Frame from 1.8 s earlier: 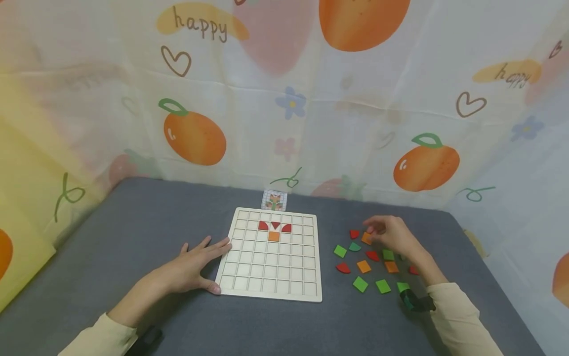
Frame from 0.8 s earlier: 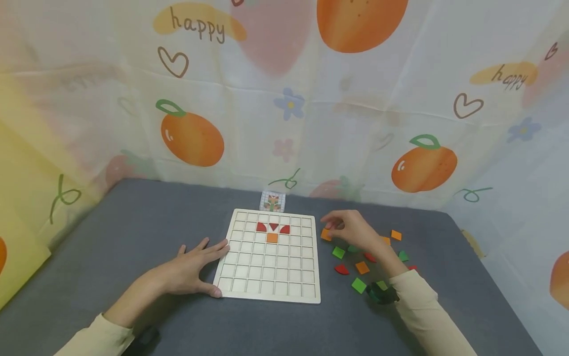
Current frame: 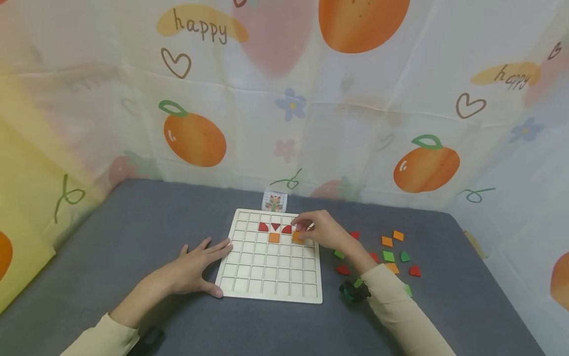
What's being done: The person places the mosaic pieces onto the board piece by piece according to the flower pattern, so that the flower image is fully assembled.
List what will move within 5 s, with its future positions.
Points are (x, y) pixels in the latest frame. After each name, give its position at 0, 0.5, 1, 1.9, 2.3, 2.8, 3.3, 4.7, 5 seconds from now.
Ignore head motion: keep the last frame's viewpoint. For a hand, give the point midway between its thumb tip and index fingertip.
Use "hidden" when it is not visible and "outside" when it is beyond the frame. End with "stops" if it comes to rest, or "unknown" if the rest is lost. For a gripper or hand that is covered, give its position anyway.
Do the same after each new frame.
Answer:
orange square tile: (297, 237) (289, 238) stops
orange square tile: (387, 241) (387, 241) (387, 241) (387, 241) (387, 241) hidden hidden (382, 238) (371, 234)
right hand: (290, 231) (282, 231) (277, 232) (278, 233) (302, 226) (343, 227) (373, 234) (375, 231) (364, 228)

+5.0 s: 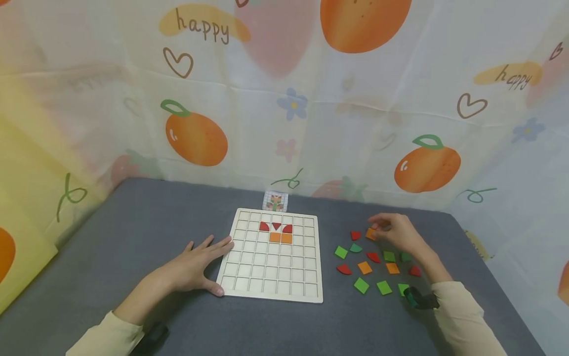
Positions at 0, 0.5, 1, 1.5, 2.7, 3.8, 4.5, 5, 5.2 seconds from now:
orange square tile: (372, 233) (351, 229) (330, 228) (305, 229) (262, 235) stops
right hand: (365, 227) (344, 223) (322, 222) (297, 222) (253, 229) (255, 231) (273, 226) (311, 220) (325, 222)

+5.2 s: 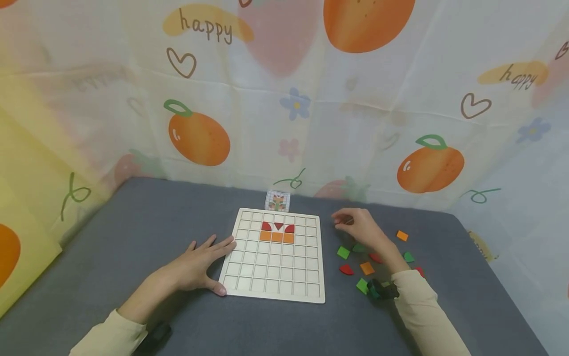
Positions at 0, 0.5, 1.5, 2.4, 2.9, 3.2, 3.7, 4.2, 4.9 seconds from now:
orange square tile: (402, 235) (402, 235) (402, 235) (392, 234) (376, 230) (367, 229) (343, 229) (322, 230) (300, 235)
right hand: (327, 222) (359, 224) (395, 233) (387, 229) (372, 225) (362, 224) (338, 224) (315, 224) (293, 229)

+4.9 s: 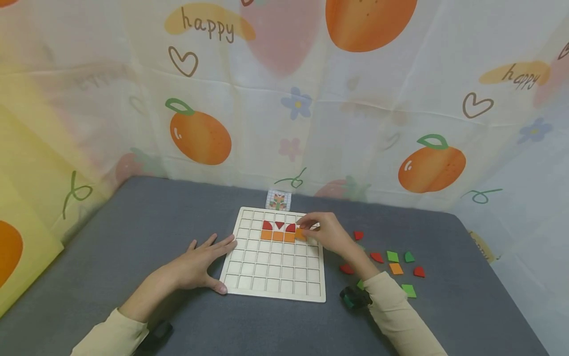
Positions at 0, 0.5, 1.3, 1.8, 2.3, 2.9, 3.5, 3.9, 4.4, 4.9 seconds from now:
orange square tile: (300, 234) (286, 238) (276, 247) stops
dark green quarter-circle tile: (359, 248) (359, 248) (359, 248) (359, 248) (359, 248) (359, 248) (358, 248) (359, 247) (349, 241) (326, 239)
right hand: (294, 228) (280, 232) (270, 241) (271, 242) (275, 241) (316, 233) (348, 242) (351, 245) (343, 237) (319, 236)

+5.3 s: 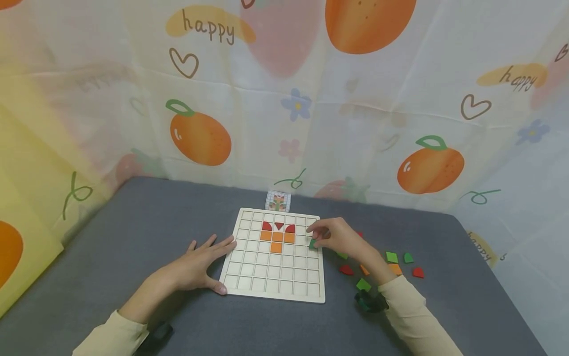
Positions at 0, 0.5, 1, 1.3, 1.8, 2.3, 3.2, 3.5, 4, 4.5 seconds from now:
dark green quarter-circle tile: (313, 243) (298, 246) (288, 248) stops
right hand: (305, 239) (290, 241) (279, 243) (278, 243) (278, 242) (278, 242) (329, 235) (355, 239) (385, 246) (399, 251)

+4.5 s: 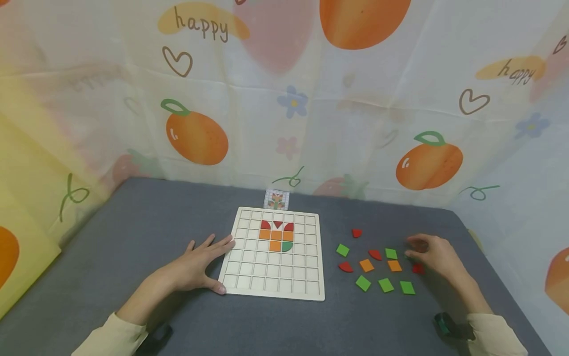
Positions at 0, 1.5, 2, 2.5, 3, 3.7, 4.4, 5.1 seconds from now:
dark green quarter-circle tile: (409, 252) (387, 239) (361, 234) (334, 232) (317, 234) (286, 237) (270, 239) (263, 244)
right hand: (398, 248) (376, 234) (353, 229) (327, 228) (309, 231) (279, 234) (261, 235) (254, 238)

